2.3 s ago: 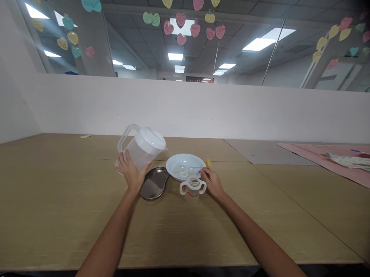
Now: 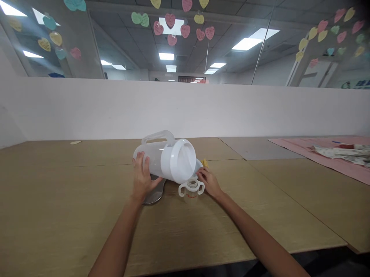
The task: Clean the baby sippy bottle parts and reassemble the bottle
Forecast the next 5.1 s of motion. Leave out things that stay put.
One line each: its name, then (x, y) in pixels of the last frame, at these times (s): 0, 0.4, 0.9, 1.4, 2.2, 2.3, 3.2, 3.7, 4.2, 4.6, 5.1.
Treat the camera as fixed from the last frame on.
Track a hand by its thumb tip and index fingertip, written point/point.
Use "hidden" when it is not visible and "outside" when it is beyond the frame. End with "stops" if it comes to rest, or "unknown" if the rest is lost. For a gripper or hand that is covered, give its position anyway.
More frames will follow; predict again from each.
translucent plastic pitcher with white lid: (165, 159) (156, 153) (131, 152) (129, 155) (125, 160) stops
yellow sponge bottle brush: (205, 164) (205, 164) (205, 164) (209, 172) (215, 157) (214, 154) (195, 161) (197, 166) (209, 154) (208, 152) (201, 156)
straw with disc and white weight: hidden hidden hidden hidden (180, 167) (178, 163) (183, 152) (181, 150) (187, 154) stops
left hand: (164, 175)/(147, 156) (160, 170)/(138, 154) (144, 164)/(115, 160) unknown
right hand: (198, 173)/(196, 176) (198, 174)/(196, 177) (206, 170)/(203, 169) (207, 177)/(210, 178) (215, 166)/(214, 166) (215, 165)/(214, 163) (203, 172)/(200, 167) (206, 174)/(202, 169) (214, 168)/(211, 160) (215, 166)/(212, 160) (211, 170)/(207, 162)

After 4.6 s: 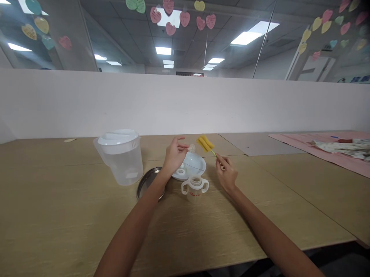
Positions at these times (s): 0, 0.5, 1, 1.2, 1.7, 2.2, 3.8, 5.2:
yellow sponge bottle brush: (210, 148) (203, 152) (204, 152) (204, 152) (206, 151) (197, 160) (195, 162) (215, 161)
straw with disc and white weight: (189, 148) (187, 147) (188, 145) (188, 145) (183, 145) (183, 145) (152, 183) (135, 172)
left hand: (187, 151)/(185, 139) (186, 147)/(184, 140) (189, 147)/(185, 137) (190, 149)/(186, 136) (184, 143)/(182, 141) (183, 141)/(182, 142) (165, 161)/(155, 163) (175, 164)/(181, 161)
right hand: (218, 162)/(215, 155) (213, 166)/(210, 158) (214, 165)/(210, 157) (214, 165)/(210, 157) (214, 165)/(211, 157) (210, 170)/(205, 162) (209, 170)/(204, 165) (223, 170)/(222, 168)

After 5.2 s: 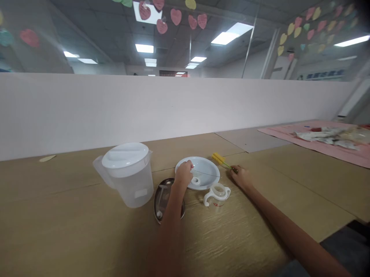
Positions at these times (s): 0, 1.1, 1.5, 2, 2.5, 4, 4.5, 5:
yellow sponge bottle brush: (223, 162) (222, 155) (212, 162) (216, 161) (215, 163) stops
clear plastic bottle cap: (190, 166) (190, 155) (197, 159) (210, 159) (207, 163) (205, 160) (205, 161) (209, 163)
left hand: (187, 173)/(192, 168) (191, 169)/(197, 147) (200, 170)/(201, 141) (221, 169)/(216, 156) (214, 175)/(213, 159) (211, 171)/(212, 154) (213, 173)/(213, 156) (213, 174)/(217, 159)
right hand: (232, 171)/(230, 168) (231, 166)/(228, 162) (227, 171)/(219, 164) (231, 170)/(226, 164) (223, 168)/(224, 169) (224, 171)/(226, 173) stops

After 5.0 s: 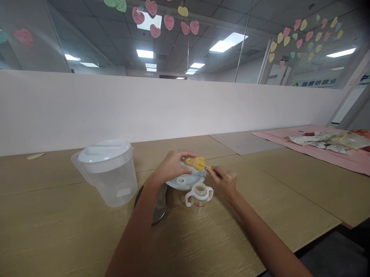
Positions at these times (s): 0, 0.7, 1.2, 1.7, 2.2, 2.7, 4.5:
clear plastic bottle cap: (190, 162) (189, 163) (191, 162) (189, 161) (191, 166) (192, 166) (155, 189)
left hand: (193, 173)/(199, 158) (196, 173)/(198, 156) (198, 176)/(200, 158) (195, 174)/(197, 158) (195, 177)/(199, 162) (195, 178)/(200, 162) (159, 187)/(166, 169)

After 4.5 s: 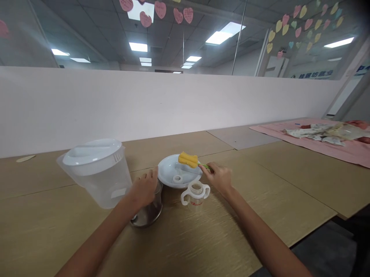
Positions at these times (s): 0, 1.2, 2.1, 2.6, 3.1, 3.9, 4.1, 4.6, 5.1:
yellow sponge bottle brush: (195, 162) (191, 160) (183, 177) (184, 171) (187, 167) (189, 173) (187, 174) (185, 171) (182, 174)
clear plastic bottle cap: (150, 189) hidden hidden hidden hidden (146, 204) (146, 204) hidden hidden
clear silicone nipple: hidden (166, 189) (170, 192) (159, 188) (157, 188) (154, 189) stops
white plastic collar ring: (177, 178) (177, 178) (177, 178) (177, 178) (177, 178) (177, 178) (171, 181) (170, 180) (165, 186)
left hand: (154, 187)/(161, 168) (166, 189)/(164, 190) (165, 192)/(165, 188) (154, 187)/(156, 186) unknown
right hand: (201, 166)/(208, 170) (207, 168)/(200, 161) (200, 172)/(192, 168) (204, 170)/(196, 165) (209, 167)/(200, 163) (207, 171)/(199, 169) stops

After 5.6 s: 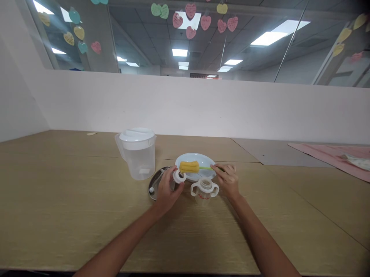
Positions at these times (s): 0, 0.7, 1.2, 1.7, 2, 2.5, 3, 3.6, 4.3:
yellow sponge bottle brush: (196, 168) (195, 170) (196, 168) (204, 156) (211, 151) (212, 153) (206, 158) (203, 181) (221, 160)
clear sippy bottle with white handles: (205, 191) (205, 191) (205, 191) (205, 191) (205, 191) (205, 191) (176, 171) (185, 181) (177, 169)
white plastic collar ring: (180, 176) (173, 174) (167, 182) (165, 184) (163, 186) (163, 186) (163, 186) (163, 186) hidden
left hand: (182, 182)/(178, 169) (175, 179)/(175, 167) (168, 186)/(170, 180) (180, 185)/(180, 175) (204, 196)/(201, 179) (209, 197)/(204, 183) (183, 174)/(179, 161) (186, 183)/(195, 180) (182, 173)/(172, 157)
right hand: (220, 171)/(210, 168) (220, 172)/(209, 168) (219, 171)/(210, 168) (223, 169)/(217, 162) (225, 167)/(221, 161) (226, 166)/(222, 162) (218, 172)/(215, 167) (209, 180)/(214, 182) (233, 168)/(232, 169)

